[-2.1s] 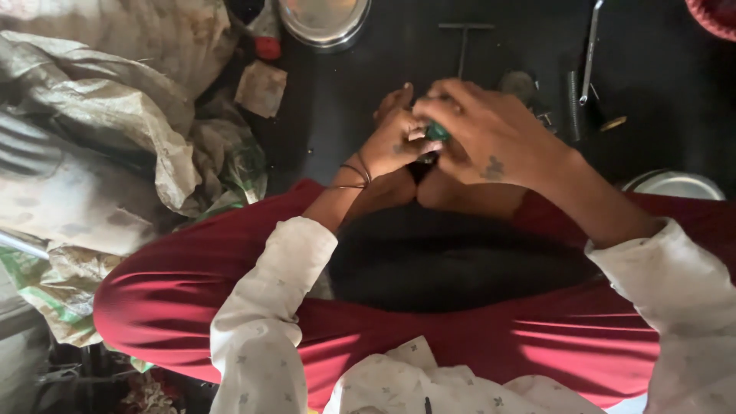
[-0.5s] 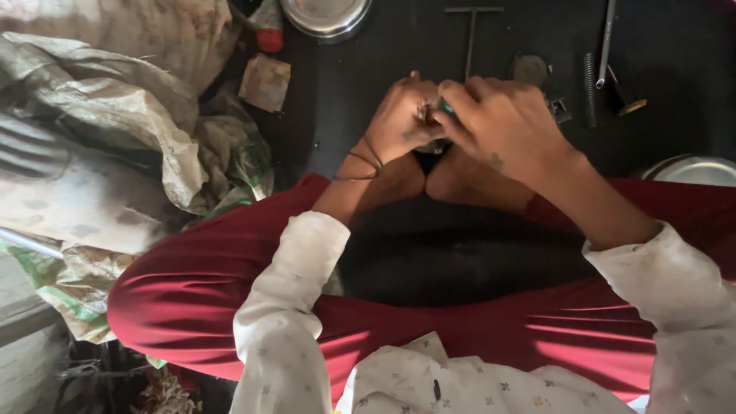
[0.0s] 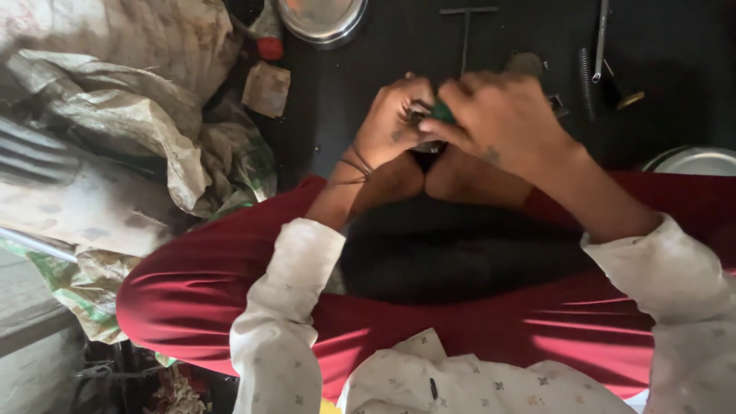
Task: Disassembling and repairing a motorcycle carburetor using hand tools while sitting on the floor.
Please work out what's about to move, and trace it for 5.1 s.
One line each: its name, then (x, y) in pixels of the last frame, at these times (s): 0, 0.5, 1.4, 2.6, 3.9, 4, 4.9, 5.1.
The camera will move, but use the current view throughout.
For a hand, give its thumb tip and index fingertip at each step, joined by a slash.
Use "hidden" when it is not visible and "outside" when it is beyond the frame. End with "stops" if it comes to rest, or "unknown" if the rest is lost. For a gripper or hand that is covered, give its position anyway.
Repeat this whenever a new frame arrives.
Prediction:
green-handled screwdriver: (439, 112) (430, 117) (423, 113) (425, 112) (396, 88) (387, 79) (272, 39) (298, 33)
left hand: (439, 130)/(431, 110) (452, 135)/(438, 115) (426, 128)/(425, 98) (429, 128)/(432, 107) (433, 109)/(429, 92) (423, 96)/(418, 76) (317, 31)/(312, 27) (349, 38)/(346, 36)
right hand: (438, 129)/(445, 93) (432, 135)/(436, 104) (427, 134)/(421, 92) (435, 122)/(416, 86) (459, 106)/(445, 84) (456, 116)/(441, 95) (502, 78)/(497, 62) (504, 102)/(505, 97)

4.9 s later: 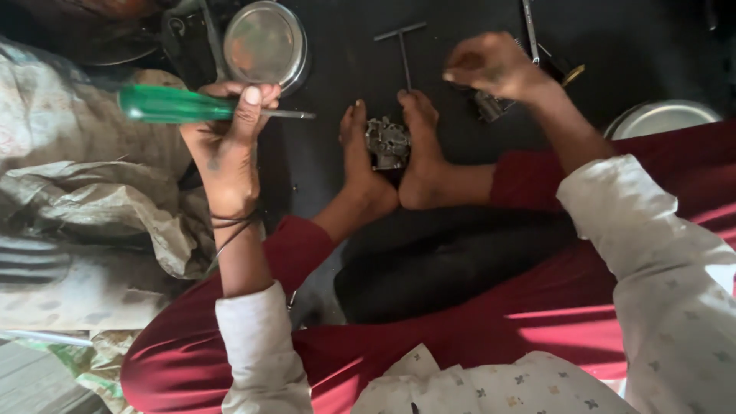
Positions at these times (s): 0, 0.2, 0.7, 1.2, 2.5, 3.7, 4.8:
green-handled screwdriver: (213, 108) (235, 97) (327, 109) (360, 113) hidden (331, 150) (347, 130)
left hand: (249, 92)/(246, 89) (279, 91)/(280, 88) (349, 111)/(351, 111) (378, 118)/(382, 112) (394, 125)/(382, 115) (373, 123)/(364, 116) (374, 127)/(365, 108)
right hand: (447, 85)/(442, 72) (464, 103)/(465, 98) (478, 121)/(478, 120) (464, 86)/(476, 81) (325, 130)/(320, 122) (306, 163)/(311, 168) (366, 134)/(345, 130)

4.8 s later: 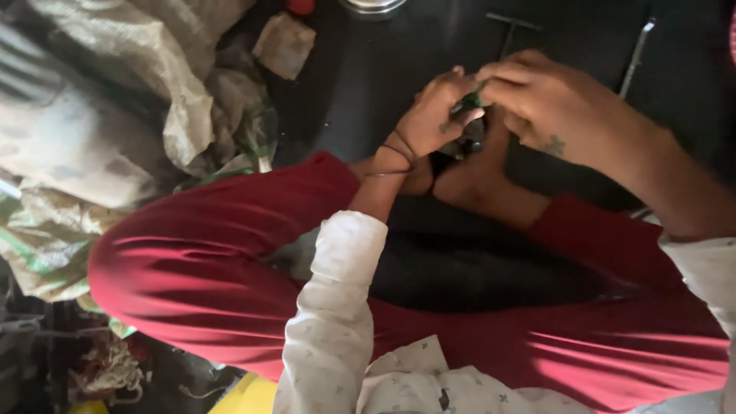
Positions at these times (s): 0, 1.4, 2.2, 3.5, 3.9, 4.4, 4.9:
green-handled screwdriver: (469, 101) (477, 99) (482, 112) (483, 96) (478, 97) (487, 94) (497, 90)
left hand: (482, 112)/(489, 87) (478, 119)/(476, 99) (485, 124)/(486, 92) (485, 111)/(481, 100) (482, 113)/(477, 106) (478, 118)/(480, 117) (488, 121)/(486, 79)
right hand: (508, 119)/(493, 103) (490, 113)/(506, 88) (508, 123)/(496, 91) (491, 139)/(506, 67) (482, 129)/(500, 60) (502, 134)/(499, 79) (521, 132)/(497, 90)

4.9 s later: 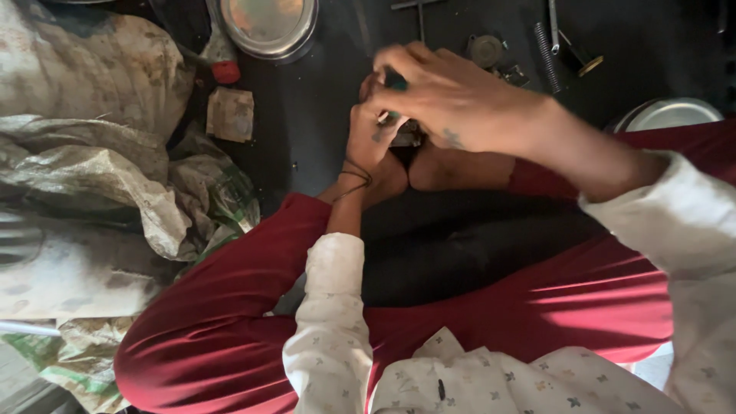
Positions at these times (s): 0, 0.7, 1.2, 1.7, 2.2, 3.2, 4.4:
green-handled screwdriver: (394, 83) (401, 82) (405, 82) (411, 100) (403, 57) (274, 84) (554, 48)
left hand: (412, 108)/(391, 75) (409, 119)/(396, 121) (413, 106)/(407, 102) (415, 110)/(414, 105) (410, 93)/(411, 89) (283, 94)/(296, 89) (394, 139)/(387, 129)
right hand: (427, 111)/(380, 89) (416, 126)/(384, 86) (425, 107)/(398, 78) (425, 129)/(388, 87) (445, 118)/(437, 79) (478, 123)/(483, 119) (545, 16)/(546, 18)

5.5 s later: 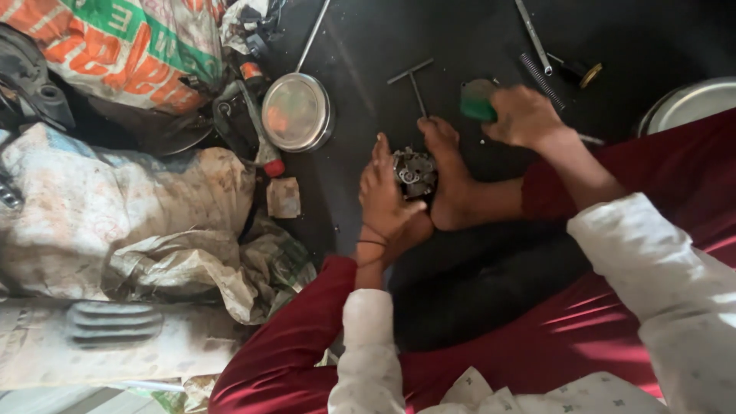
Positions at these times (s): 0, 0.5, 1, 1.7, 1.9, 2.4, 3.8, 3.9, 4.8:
green-handled screwdriver: (506, 116) (509, 141) (501, 114) (443, 158) (460, 168) (452, 196) (447, 270) (452, 261) (556, 119)
metal carburetor body: (414, 174) (427, 177) (429, 178) (353, 175) (347, 192) (361, 224) (376, 260) (376, 257) (324, 242)
left hand: (425, 199)/(389, 143) (424, 189)/(420, 150) (431, 187)/(422, 155) (355, 207)/(314, 155) (365, 212)/(341, 178) (346, 258)/(317, 175) (409, 299)/(322, 189) (404, 287)/(341, 204) (387, 245)/(268, 227)
right hand: (482, 128)/(487, 109) (496, 144)/(497, 137) (485, 123)/(495, 109) (428, 187)/(404, 144) (423, 212)/(409, 165) (429, 262)/(410, 132) (403, 284)/(393, 164) (405, 277)/(388, 173) (590, 79)/(536, 88)

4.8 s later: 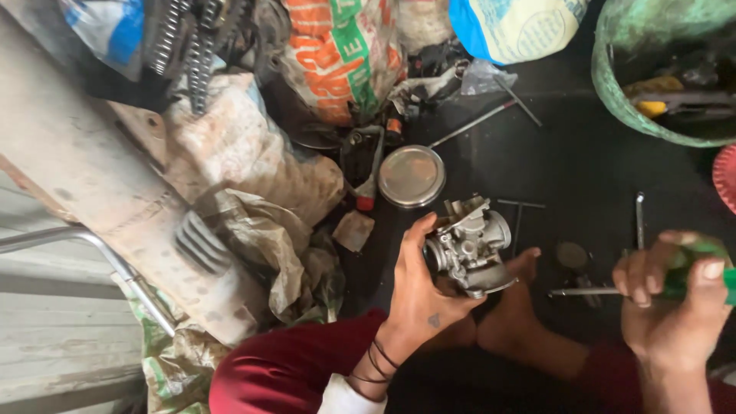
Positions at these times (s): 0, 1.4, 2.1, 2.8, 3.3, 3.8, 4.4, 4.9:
green-handled screwdriver: (673, 286) (550, 239) (563, 225) (635, 292) (603, 305) (519, 309) (458, 315) (501, 379)
metal carburetor body: (469, 247) (413, 218) (387, 211) (373, 228) (369, 243) (372, 235) (358, 232) (405, 253)
left hand: (483, 289)/(427, 213) (366, 226)/(405, 197) (341, 232)/(385, 192) (326, 250)/(378, 199) (341, 263)/(398, 208) (316, 252)/(334, 228) (306, 249)/(315, 235) (342, 244)/(355, 246)
right hand: (718, 273)/(666, 260) (538, 250)/(539, 231) (593, 236)/(584, 226) (648, 291)/(627, 296) (624, 296)/(603, 323) (554, 338)/(540, 311) (475, 355)/(474, 318) (471, 354)/(497, 336)

